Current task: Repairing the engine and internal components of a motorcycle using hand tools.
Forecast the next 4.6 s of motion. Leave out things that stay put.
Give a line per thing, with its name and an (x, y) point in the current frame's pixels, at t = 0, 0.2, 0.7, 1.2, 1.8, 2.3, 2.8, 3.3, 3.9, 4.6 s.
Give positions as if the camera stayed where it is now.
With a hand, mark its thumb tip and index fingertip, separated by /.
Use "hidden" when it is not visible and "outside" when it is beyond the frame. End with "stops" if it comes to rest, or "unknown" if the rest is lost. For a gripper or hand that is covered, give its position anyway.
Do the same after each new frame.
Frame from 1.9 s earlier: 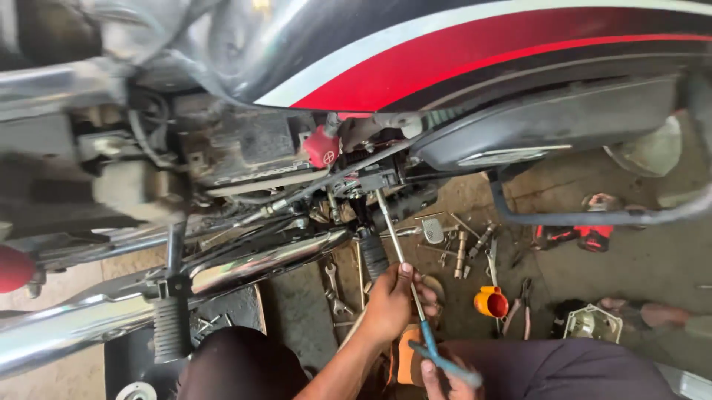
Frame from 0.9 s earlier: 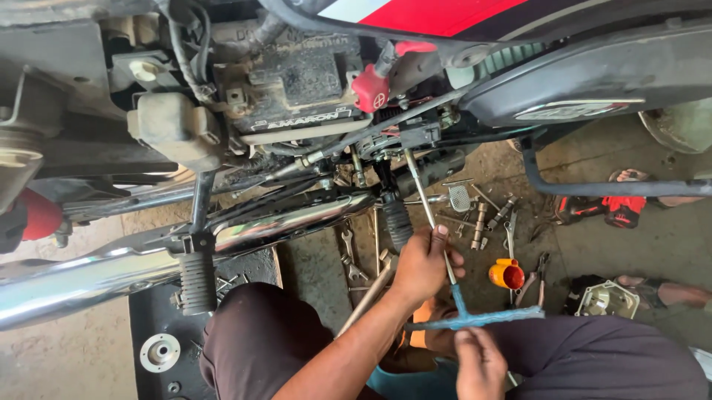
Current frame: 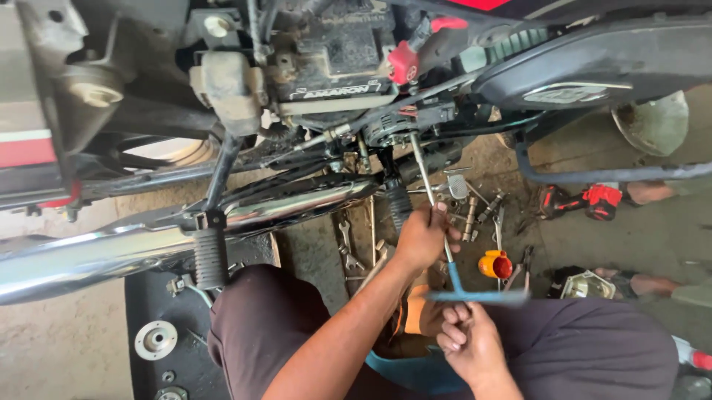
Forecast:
T-handle socket wrench with blue handle: (443, 236) (441, 237) (445, 250) (430, 251) (430, 242) (430, 241) (429, 234) (442, 246) (435, 241) (394, 245)
left hand: (443, 201)/(449, 214) (442, 199)/(447, 213) (441, 219)/(446, 221) (425, 215)/(423, 211) (413, 190)/(419, 195) (398, 171)/(404, 172) (385, 156)/(377, 142) (400, 175)/(424, 190) (409, 164)/(420, 173) (393, 162)/(373, 142)
right hand: (473, 300)/(462, 310) (465, 301)/(459, 299) (478, 314)/(470, 314) (450, 315)/(456, 291) (453, 306)/(452, 286) (449, 305)/(455, 283) (468, 308)/(456, 289) (490, 312)/(468, 317) (497, 336)/(488, 330) (418, 162)/(399, 133)

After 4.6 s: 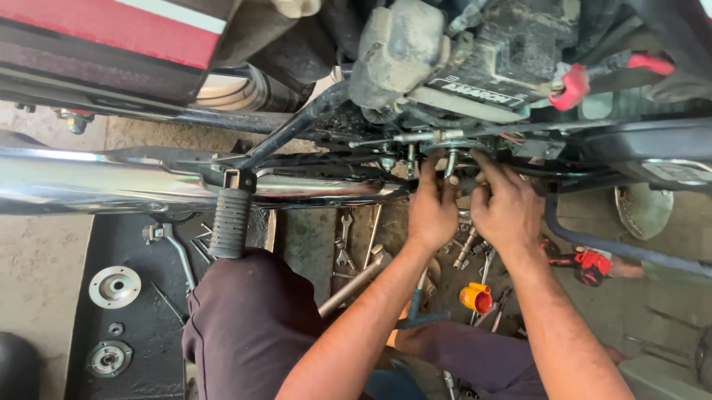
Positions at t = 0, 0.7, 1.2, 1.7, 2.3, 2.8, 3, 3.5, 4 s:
T-handle socket wrench with blue handle: (427, 262) (424, 244) (430, 255) (443, 190) (452, 267) (451, 264) (451, 253) (446, 253) (450, 259)
left hand: (454, 179)/(437, 151) (453, 177)/(444, 148) (460, 183)/(444, 148) (454, 185)/(445, 178) (463, 172)/(471, 180) (461, 184)/(468, 205) (464, 245)/(464, 265) (461, 236)/(463, 254) (462, 232)/(462, 249)
right hand: (483, 188)/(475, 153) (484, 169)/(468, 145) (483, 172)/(469, 146) (491, 227)/(486, 214) (447, 344)/(477, 315) (440, 334)/(443, 315) (459, 329)/(430, 322) (468, 342)/(457, 364) (445, 348)/(441, 335)

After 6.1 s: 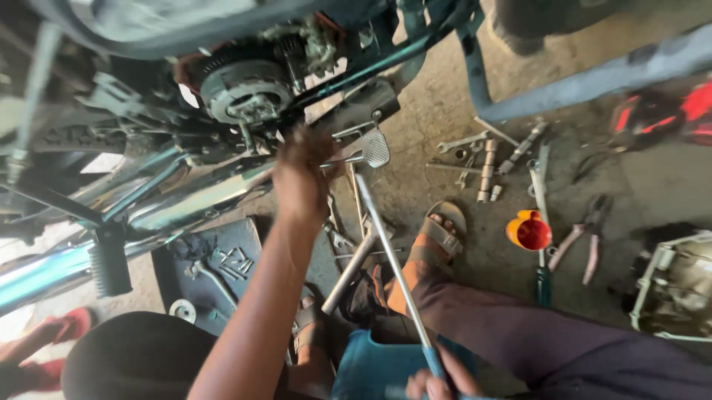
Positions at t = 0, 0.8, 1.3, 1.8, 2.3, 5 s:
T-handle socket wrench with blue handle: hidden (337, 226) (340, 238) (339, 207) (335, 220) (331, 204)
left hand: (301, 136)/(313, 132) (310, 177)/(331, 182) (333, 218)/(351, 238) (331, 193)/(347, 214) (328, 196)/(344, 213) (322, 180)/(335, 203)

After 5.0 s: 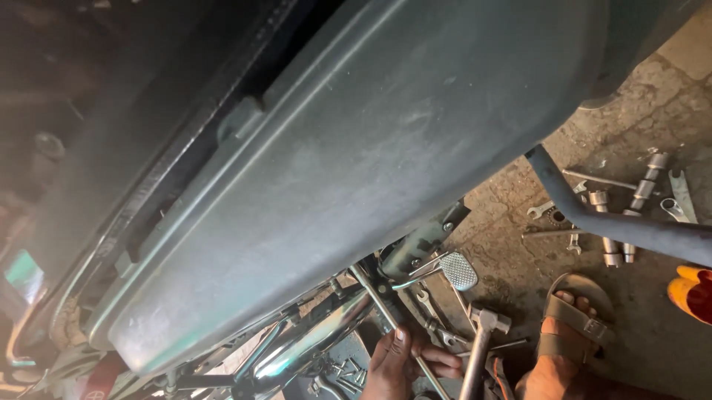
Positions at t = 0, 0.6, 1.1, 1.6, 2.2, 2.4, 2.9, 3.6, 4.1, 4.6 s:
T-handle socket wrench with blue handle: (414, 350) (417, 363) (426, 368) (432, 350) (386, 395) (383, 396) (399, 389) (401, 389) (395, 381) (405, 377)
left hand: (398, 326)/(419, 346) (394, 327)/(421, 347) (391, 321)/(412, 341) (398, 311)/(421, 330) (324, 334)/(361, 320) (322, 328)/(361, 316) (373, 358)/(402, 375) (378, 341)/(412, 348) (370, 344)/(408, 339) (363, 346)/(406, 336)

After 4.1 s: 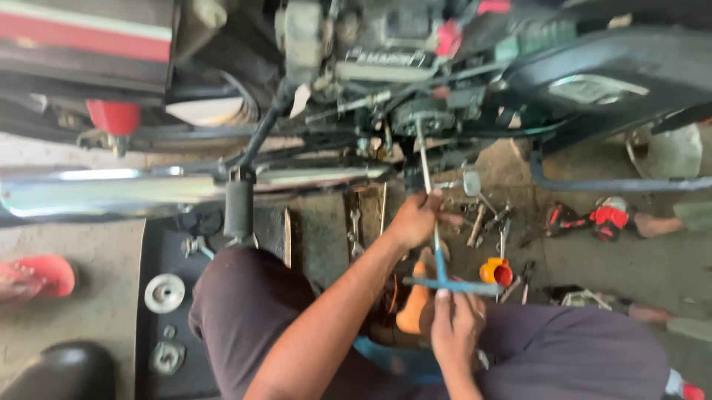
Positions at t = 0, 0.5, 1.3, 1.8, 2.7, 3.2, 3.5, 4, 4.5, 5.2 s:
T-handle socket wrench with blue handle: (433, 220) (436, 222) (435, 227) (434, 224) (456, 224) (457, 227) (453, 218) (456, 224) (453, 220) (426, 227)
left hand: (438, 189)/(445, 202) (439, 186)/(445, 200) (437, 182)/(445, 197) (436, 177)/(445, 189) (445, 160)/(454, 174) (461, 199)/(465, 221) (454, 189)/(469, 201) (456, 179)/(468, 187) (453, 175)/(462, 185) (418, 160)/(424, 172)
right hand: (450, 291)/(444, 282) (456, 282)/(433, 288) (453, 278)/(457, 279) (443, 271)/(431, 254) (460, 265)/(457, 252) (496, 285)/(476, 278) (488, 296)/(470, 303) (457, 274)/(492, 262) (446, 266)/(446, 255) (427, 266)/(435, 249)

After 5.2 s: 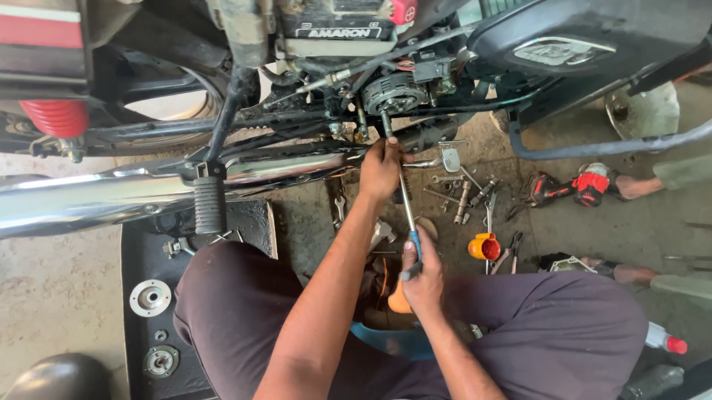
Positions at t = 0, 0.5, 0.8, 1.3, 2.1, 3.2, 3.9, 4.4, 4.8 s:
T-handle socket wrench with blue handle: (406, 204) (404, 206) (409, 202) (412, 202) (404, 204) (404, 205) (438, 201) (435, 196) (438, 193)
left hand: (393, 136)/(402, 149) (410, 191)/(416, 209) (414, 189)/(418, 207) (408, 177)/(414, 194) (390, 179)/(406, 189) (392, 205)/(397, 218) (436, 157)/(433, 166) (446, 212)/(445, 192) (481, 227)/(487, 208)
right hand: (409, 244)/(417, 226) (416, 234)/(408, 232) (450, 238)/(417, 236) (444, 270)/(445, 264) (394, 249)/(417, 216) (395, 255)/(410, 221) (437, 240)/(445, 220) (425, 245)/(430, 220) (432, 236)/(425, 223)

